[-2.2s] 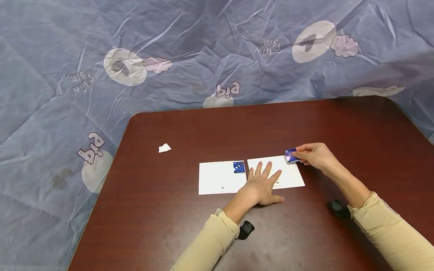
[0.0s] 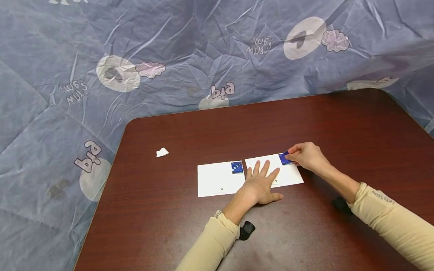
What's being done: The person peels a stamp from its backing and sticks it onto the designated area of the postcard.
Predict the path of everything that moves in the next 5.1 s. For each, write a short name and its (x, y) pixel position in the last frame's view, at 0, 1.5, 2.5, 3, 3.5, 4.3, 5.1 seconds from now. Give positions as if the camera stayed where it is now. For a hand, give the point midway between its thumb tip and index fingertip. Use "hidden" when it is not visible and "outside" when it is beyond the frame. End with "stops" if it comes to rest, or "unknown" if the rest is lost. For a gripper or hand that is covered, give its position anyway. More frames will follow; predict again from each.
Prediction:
right hand: (293, 157) (292, 157) (291, 147) (288, 145) (286, 145) unknown

